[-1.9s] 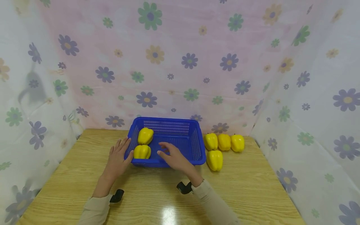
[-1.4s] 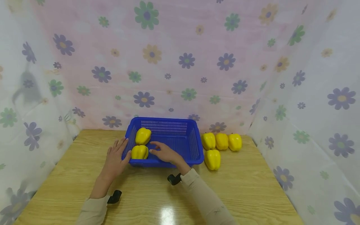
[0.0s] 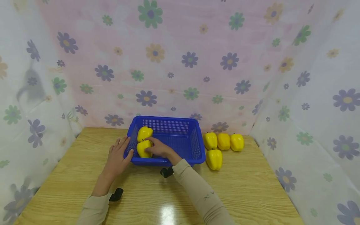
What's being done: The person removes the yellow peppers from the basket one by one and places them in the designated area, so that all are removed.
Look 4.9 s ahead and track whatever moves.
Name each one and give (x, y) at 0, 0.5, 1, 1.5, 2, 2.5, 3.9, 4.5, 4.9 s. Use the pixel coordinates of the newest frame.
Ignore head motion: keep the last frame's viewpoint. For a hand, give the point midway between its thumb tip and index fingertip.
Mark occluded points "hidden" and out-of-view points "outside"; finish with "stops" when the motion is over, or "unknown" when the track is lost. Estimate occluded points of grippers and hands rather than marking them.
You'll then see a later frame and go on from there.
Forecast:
yellow bell pepper: (145, 149) (144, 149) (144, 149) (144, 150) (145, 149) (145, 148) (158, 140) (163, 146) (168, 149)
right hand: (147, 145) (145, 146) (146, 145) (146, 146) (147, 146) (146, 146) (162, 134) (168, 140) (172, 143)

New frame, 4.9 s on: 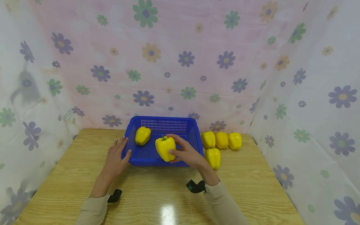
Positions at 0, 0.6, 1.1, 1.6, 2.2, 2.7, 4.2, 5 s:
yellow bell pepper: (165, 149) (173, 154) (180, 158) (187, 161) (198, 162) (208, 166) (228, 163) (234, 158)
right hand: (170, 143) (178, 148) (184, 153) (192, 155) (204, 157) (214, 160) (235, 158) (241, 154)

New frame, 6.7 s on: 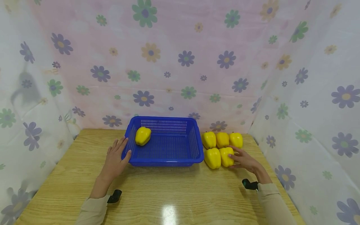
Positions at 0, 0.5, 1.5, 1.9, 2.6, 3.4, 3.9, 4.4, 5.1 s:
right hand: (232, 152) (232, 152) (238, 149) (234, 144) (197, 131) (170, 123) (165, 129) (155, 132) (148, 133)

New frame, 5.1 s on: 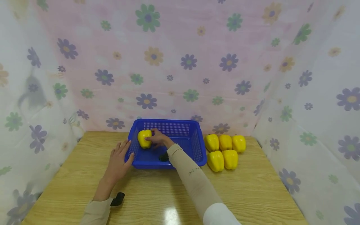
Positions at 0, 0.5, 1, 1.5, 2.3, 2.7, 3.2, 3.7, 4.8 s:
yellow bell pepper: (145, 139) (146, 141) (147, 142) (150, 143) (155, 139) (157, 139) (159, 139) (161, 139) (172, 142)
right hand: (151, 135) (150, 137) (151, 138) (154, 139) (160, 134) (161, 134) (164, 134) (166, 133) (179, 136)

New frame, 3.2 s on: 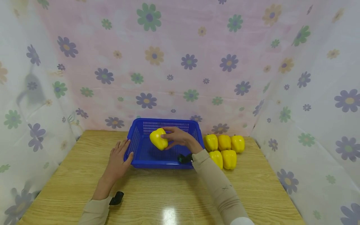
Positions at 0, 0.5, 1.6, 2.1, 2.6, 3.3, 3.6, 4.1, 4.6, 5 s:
yellow bell pepper: (159, 139) (161, 138) (172, 141) (182, 151) (193, 160) (216, 169) (222, 172) (240, 173) (246, 169) (248, 164)
right hand: (164, 133) (166, 133) (179, 135) (189, 144) (202, 153) (225, 162) (231, 165) (249, 168) (256, 165) (256, 159)

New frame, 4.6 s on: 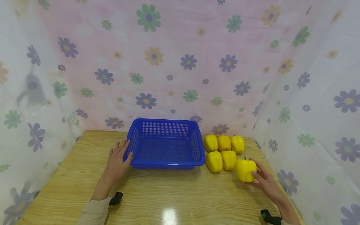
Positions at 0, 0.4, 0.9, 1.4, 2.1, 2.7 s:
yellow bell pepper: (246, 170) (248, 165) (246, 162) stops
right hand: (256, 166) (256, 160) (255, 158) (253, 157) stops

